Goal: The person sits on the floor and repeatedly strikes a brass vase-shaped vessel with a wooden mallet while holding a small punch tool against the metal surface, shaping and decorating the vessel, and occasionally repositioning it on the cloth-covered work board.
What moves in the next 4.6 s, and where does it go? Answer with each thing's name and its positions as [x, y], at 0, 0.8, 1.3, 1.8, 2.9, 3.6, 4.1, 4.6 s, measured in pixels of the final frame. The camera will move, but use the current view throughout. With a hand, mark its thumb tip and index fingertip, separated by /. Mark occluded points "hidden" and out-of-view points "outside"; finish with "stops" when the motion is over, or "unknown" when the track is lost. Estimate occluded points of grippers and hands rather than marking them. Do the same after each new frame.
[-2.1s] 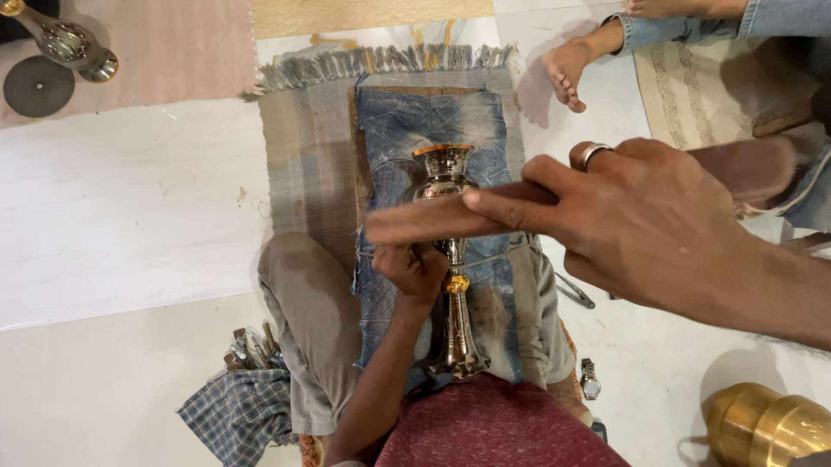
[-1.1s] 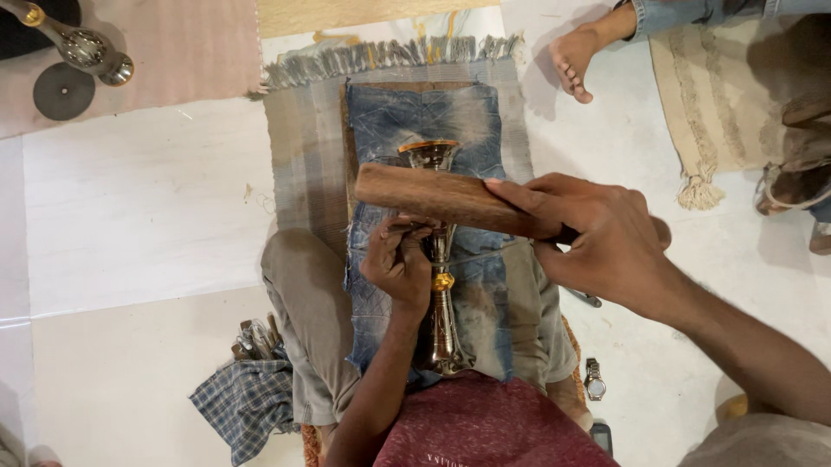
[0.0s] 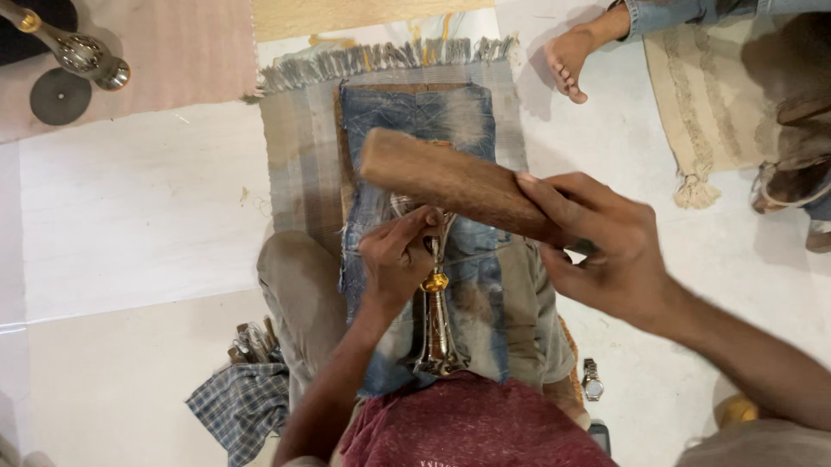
flat wooden mallet stick: [493, 197] [532, 308] [519, 288] [458, 205] [542, 193] [436, 395] [528, 309] [538, 263]
small metal punch tool: [426, 221] [459, 236] [390, 217] [399, 229] [360, 203] [418, 151] [481, 182] [484, 189]
left hand: [417, 235]/[428, 214] [448, 226]/[471, 231] [400, 216]/[400, 212] [396, 232]/[391, 205] [369, 208]/[348, 191] [421, 174]/[433, 139] [453, 188]/[494, 168] [463, 185]/[501, 181]
right hand: [545, 243]/[519, 174] [530, 323]/[543, 289] [507, 316]/[531, 268] [502, 230]/[453, 186] [519, 224]/[542, 175] [467, 393]/[454, 362] [493, 334]/[498, 319] [524, 297]/[556, 248]

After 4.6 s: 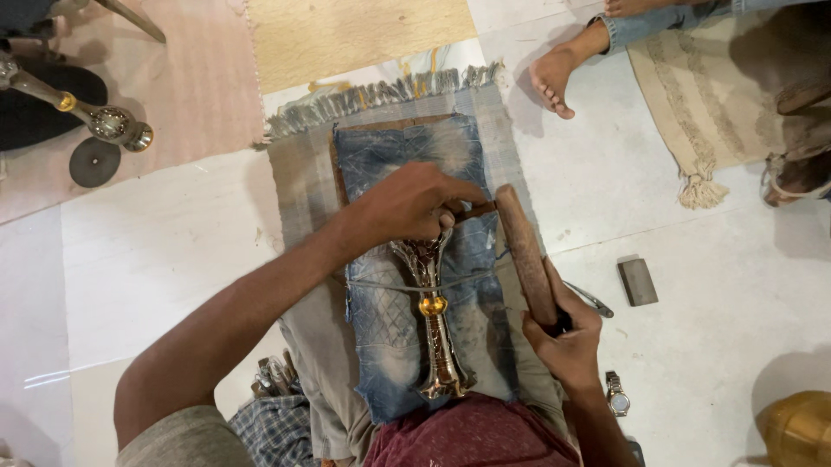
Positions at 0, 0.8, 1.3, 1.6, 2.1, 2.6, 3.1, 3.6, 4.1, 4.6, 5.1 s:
flat wooden mallet stick: [535, 279] [541, 307] [565, 291] [561, 253] [556, 206] [503, 234] [544, 250] [532, 299] [531, 316] [545, 245] [555, 237]
small metal punch tool: [473, 213] [470, 234] [460, 226] [453, 217] [418, 215] [436, 218] [450, 215] [459, 238] [460, 246] [436, 224] [433, 226]
left hand: [453, 210]/[488, 203] [439, 228]/[484, 228] [436, 230]/[476, 218] [434, 220]/[464, 208] [399, 219]/[420, 193] [416, 227]/[436, 194] [425, 225]/[459, 209] [443, 240]/[483, 232] [444, 242]/[476, 244] [420, 232]/[439, 212] [413, 243]/[432, 205]
right hand: [526, 313]/[551, 262] [522, 332]/[547, 293] [547, 317]/[558, 268] [554, 286]/[567, 228] [574, 232]/[528, 173] [509, 272]/[500, 208] [565, 288]/[560, 235] [537, 325]/[547, 281] [520, 334]/[538, 301] [565, 286]/[560, 233] [537, 284]/[543, 249]

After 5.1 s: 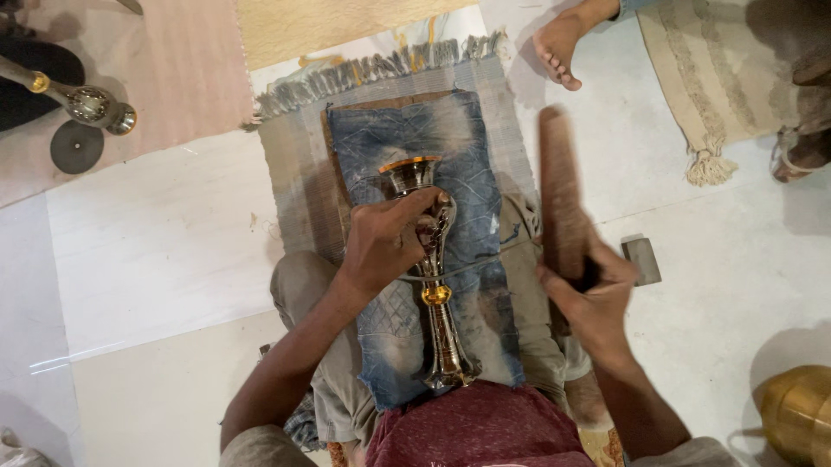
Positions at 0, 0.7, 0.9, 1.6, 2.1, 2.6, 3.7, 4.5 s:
flat wooden mallet stick: [564, 221] [549, 293] [549, 328] [560, 315] [547, 241] [518, 233] [545, 309] [527, 247]
small metal punch tool: [435, 210] [455, 231] [459, 246] [448, 231] [418, 231] [409, 225] [454, 246] [416, 235]
left hand: [414, 228]/[434, 188] [436, 231]/[467, 227] [451, 235]/[476, 245] [428, 232]/[457, 221] [401, 235]/[422, 212] [398, 228]/[411, 210] [436, 234]/[468, 240] [410, 238]/[424, 232]
right hand: [543, 270]/[552, 234] [546, 320]/[567, 276] [537, 324]/[559, 292] [543, 324]/[577, 289] [579, 261]/[551, 226] [550, 278]/[526, 212] [540, 319]/[555, 287] [563, 275]/[538, 233]

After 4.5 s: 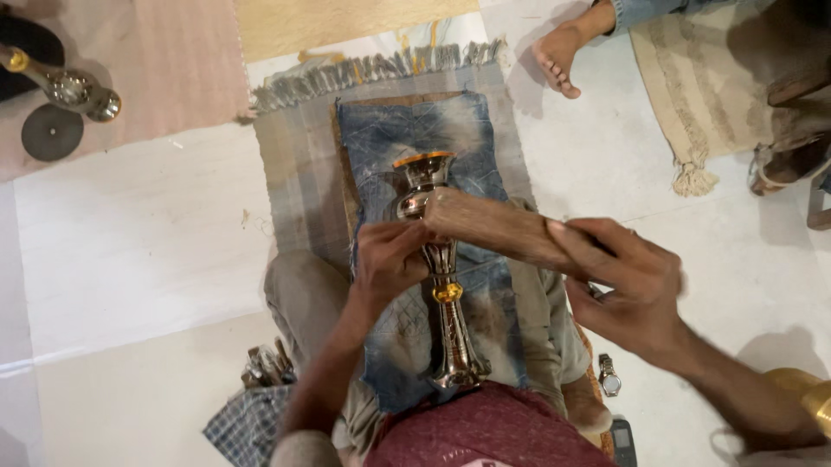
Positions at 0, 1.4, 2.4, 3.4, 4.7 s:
flat wooden mallet stick: [545, 244] [564, 260] [545, 327] [523, 235] [566, 275]
small metal punch tool: [430, 231] [445, 232] [459, 254] [423, 238] [467, 235]
left hand: [422, 234]/[438, 228] [434, 251]/[445, 230] [446, 248]/[475, 248] [409, 245]/[413, 221] [435, 249]/[470, 229]
right hand: [578, 273]/[560, 228] [573, 286]/[585, 242] [535, 340]/[556, 309] [547, 260]/[514, 201] [570, 303]/[581, 254]

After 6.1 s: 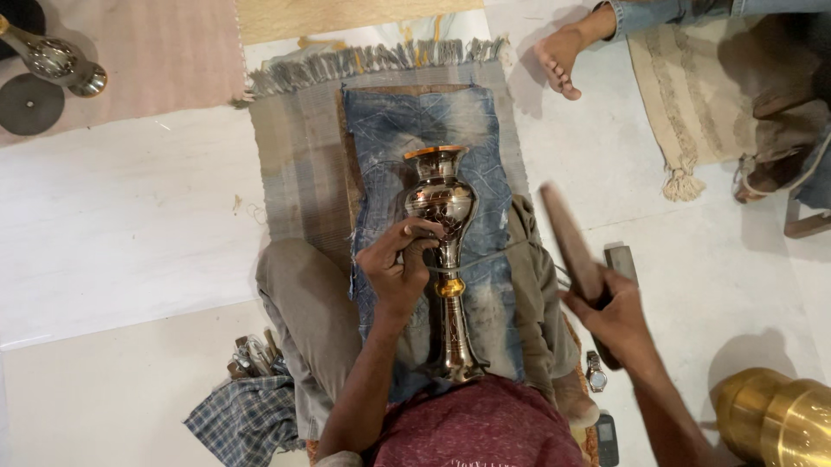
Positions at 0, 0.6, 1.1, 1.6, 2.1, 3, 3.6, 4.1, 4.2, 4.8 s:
flat wooden mallet stick: [582, 272] [490, 168] [505, 173] [487, 189] [512, 188] [600, 280] [554, 292] [524, 224] [574, 219] [545, 225]
small metal punch tool: [423, 232] [421, 226] [415, 230] [419, 236] [424, 237] [460, 241] [423, 226] [423, 241] [416, 255] [416, 268]
left hand: [417, 224]/[432, 219] [417, 233]/[433, 218] [417, 237]/[420, 221] [413, 241]/[413, 221] [418, 237]/[424, 226] [434, 246]/[470, 234] [425, 226]/[437, 217] [412, 242]/[422, 222] [414, 247]/[424, 221] [417, 251]/[419, 231]
right hand: [558, 296]/[566, 266] [535, 196]/[433, 152] [529, 205]/[428, 162] [521, 205]/[426, 192] [530, 204]/[440, 176] [584, 299]/[607, 256] [535, 330]/[563, 279] [550, 240]/[516, 201] [570, 242]/[494, 208] [566, 235]/[498, 206]

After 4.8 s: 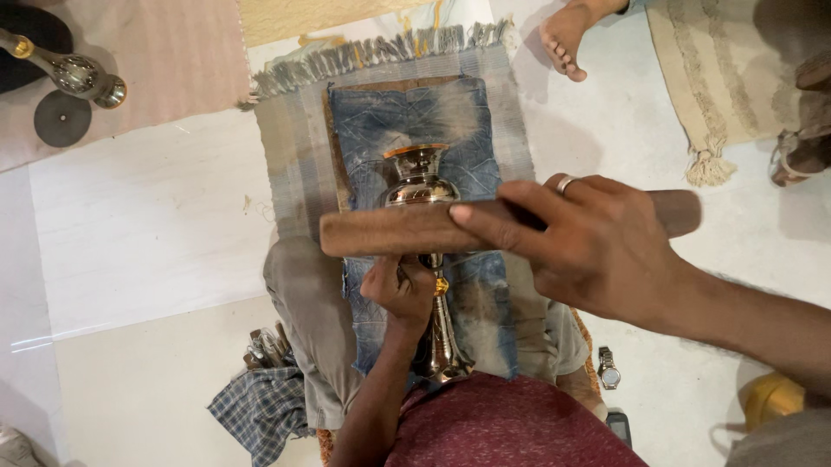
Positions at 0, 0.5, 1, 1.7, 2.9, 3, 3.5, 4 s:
flat wooden mallet stick: [513, 224] [552, 235] [555, 224] [441, 420] [549, 321] [534, 305] [531, 285] [484, 254]
small metal punch tool: [401, 266] [405, 259] [450, 221] [362, 213] [463, 245] [461, 245] [430, 231] [391, 263]
left hand: [403, 249]/[403, 229] [416, 258]/[415, 244] [432, 251]/[448, 216] [375, 229]/[366, 204] [441, 226]/[474, 237] [438, 223]/[471, 236] [412, 230]/[433, 215] [400, 241]/[401, 230]
right hand: [540, 233]/[459, 207] [564, 255]/[491, 214] [569, 270]/[569, 205] [480, 383]/[471, 361] [522, 318]/[542, 293] [521, 319]/[542, 286] [552, 314]/[548, 272] [525, 288]/[509, 243]

